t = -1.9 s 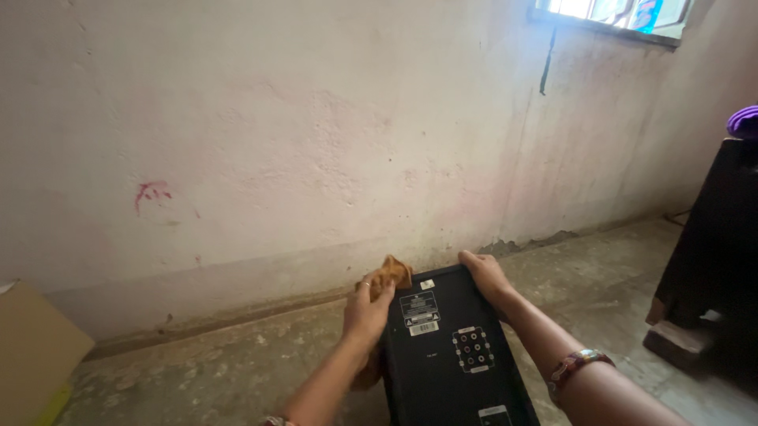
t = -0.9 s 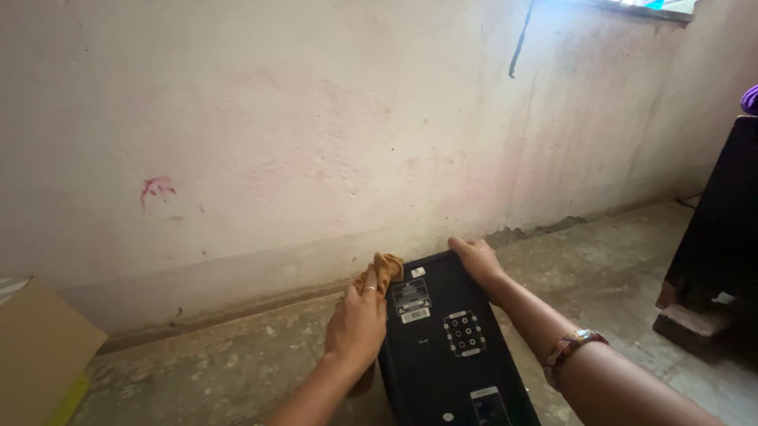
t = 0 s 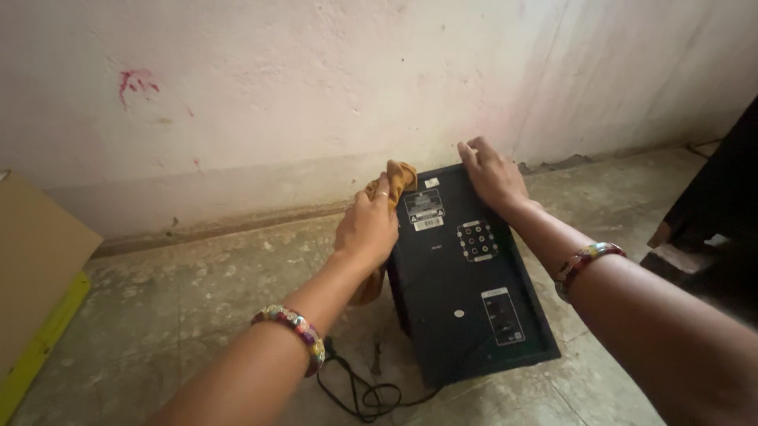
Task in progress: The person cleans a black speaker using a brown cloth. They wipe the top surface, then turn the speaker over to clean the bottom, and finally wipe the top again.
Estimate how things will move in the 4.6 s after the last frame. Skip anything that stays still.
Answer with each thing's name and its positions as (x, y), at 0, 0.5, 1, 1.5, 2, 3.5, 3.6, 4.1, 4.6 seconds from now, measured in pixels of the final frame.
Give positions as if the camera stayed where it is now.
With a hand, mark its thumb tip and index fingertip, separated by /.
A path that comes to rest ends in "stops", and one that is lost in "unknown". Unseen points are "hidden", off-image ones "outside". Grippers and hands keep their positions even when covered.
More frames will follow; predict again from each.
black speaker: (462, 275) (463, 264) (442, 263) (398, 264) (390, 264) (364, 277) (354, 280) (381, 272) (364, 281)
brown cloth: (385, 201) (391, 216) (363, 245) (309, 264) (311, 271) (265, 310) (250, 312) (294, 283) (272, 299)
left hand: (394, 212)/(381, 172) (404, 207)/(384, 167) (377, 216)/(351, 189) (322, 228)/(285, 209) (314, 232)/(281, 221) (258, 259)/(246, 268) (249, 266)/(241, 275) (295, 240)/(275, 243) (296, 248)/(299, 259)
right hand: (461, 144)/(469, 147) (471, 170)/(481, 161) (455, 182)/(461, 191) (409, 192)/(417, 196) (405, 198)/(407, 192) (369, 223)/(379, 219) (360, 228)/(366, 220) (399, 217)/(394, 205) (368, 230)/(337, 210)

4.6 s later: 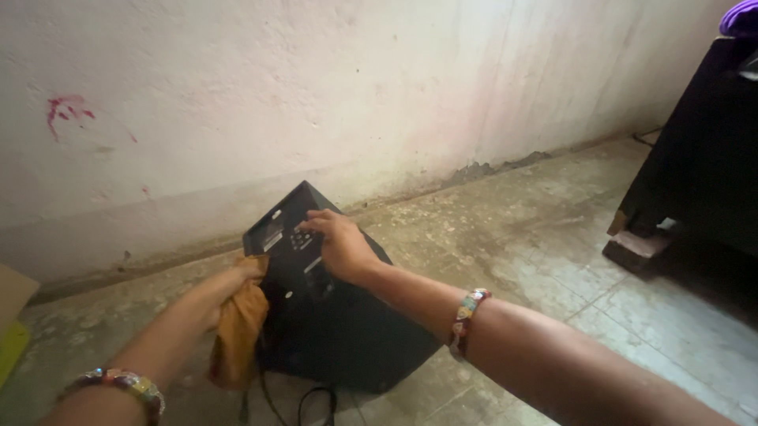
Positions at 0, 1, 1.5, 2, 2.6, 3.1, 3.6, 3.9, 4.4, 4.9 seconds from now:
black speaker: (334, 296) (343, 292) (344, 294) (339, 295) (354, 289) (365, 284) (373, 280) (366, 282) (334, 301) (346, 309)
brown cloth: (240, 322) (199, 388) (216, 246) (192, 365) (261, 298) (347, 189) (362, 191) (359, 185) (301, 204) (265, 250)
black power cord: (306, 402) (292, 418) (260, 411) (231, 405) (224, 391) stops
left hand: (263, 268)/(267, 279) (254, 331)/(254, 340) (202, 253)/(205, 237) (229, 328)/(218, 312) (286, 250)/(266, 249) (346, 179)/(353, 165) (374, 170)/(372, 173) (376, 169)/(372, 173) (305, 195)/(305, 195) (272, 206)/(290, 205)
right hand: (333, 244)/(301, 226) (326, 224)/(312, 215) (335, 225)/(323, 217) (324, 227)/(308, 225) (339, 236)/(333, 196) (318, 243)/(344, 192) (290, 264)/(350, 217) (400, 221)/(430, 206) (399, 228)/(401, 243) (414, 258)/(413, 271)

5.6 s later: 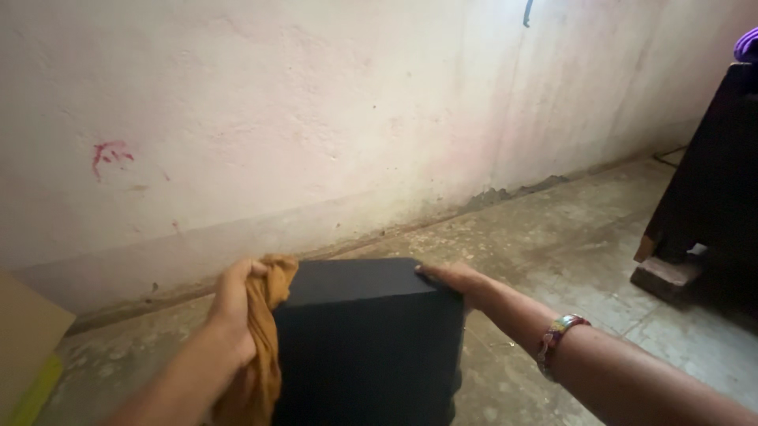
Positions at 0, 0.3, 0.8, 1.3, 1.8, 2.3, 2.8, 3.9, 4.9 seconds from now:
black speaker: (365, 346) (377, 333) (392, 333) (395, 332) (392, 342) stops
brown cloth: (263, 331) (288, 347) (309, 354) (317, 328) (347, 301) (436, 271) (409, 275) (384, 338) (369, 301)
left hand: (264, 267)/(284, 270) (273, 300)/(287, 297) (291, 301)/(307, 301) (285, 260)/(294, 261) (297, 247)/(302, 238) (325, 283)/(312, 265) (311, 297)/(295, 276) (321, 299)/(298, 277) (308, 300)/(299, 277)
right hand: (418, 267)/(436, 282) (434, 258)/(454, 271) (441, 269)/(464, 281) (441, 268)/(455, 258) (319, 269)/(311, 245) (422, 246)/(429, 228) (409, 278)/(399, 252) (371, 315)/(374, 314) (338, 323)/(336, 293)

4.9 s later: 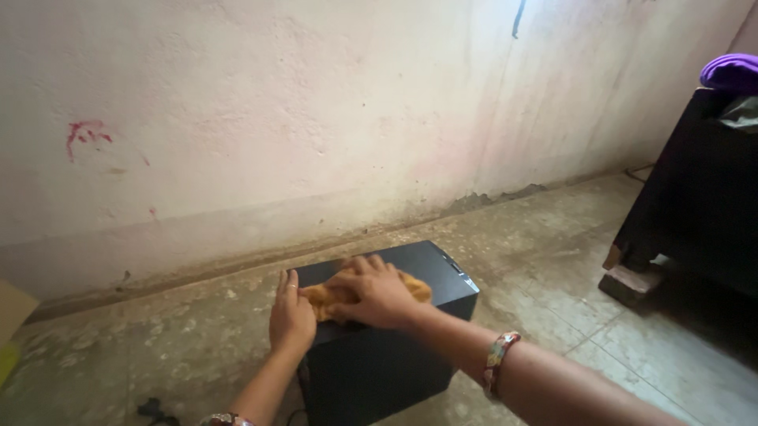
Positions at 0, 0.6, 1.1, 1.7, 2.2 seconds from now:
brown cloth: (361, 296) (346, 307) (339, 276) (408, 272) (332, 305)
left hand: (299, 293)/(290, 270) (292, 283)/(288, 269) (281, 286)/(283, 270) (279, 302)/(294, 268) (295, 333)/(299, 314)
right hand: (330, 316)/(328, 286) (320, 328)/(311, 306) (323, 287)/(325, 265) (373, 271)/(381, 253) (289, 304)/(291, 279)

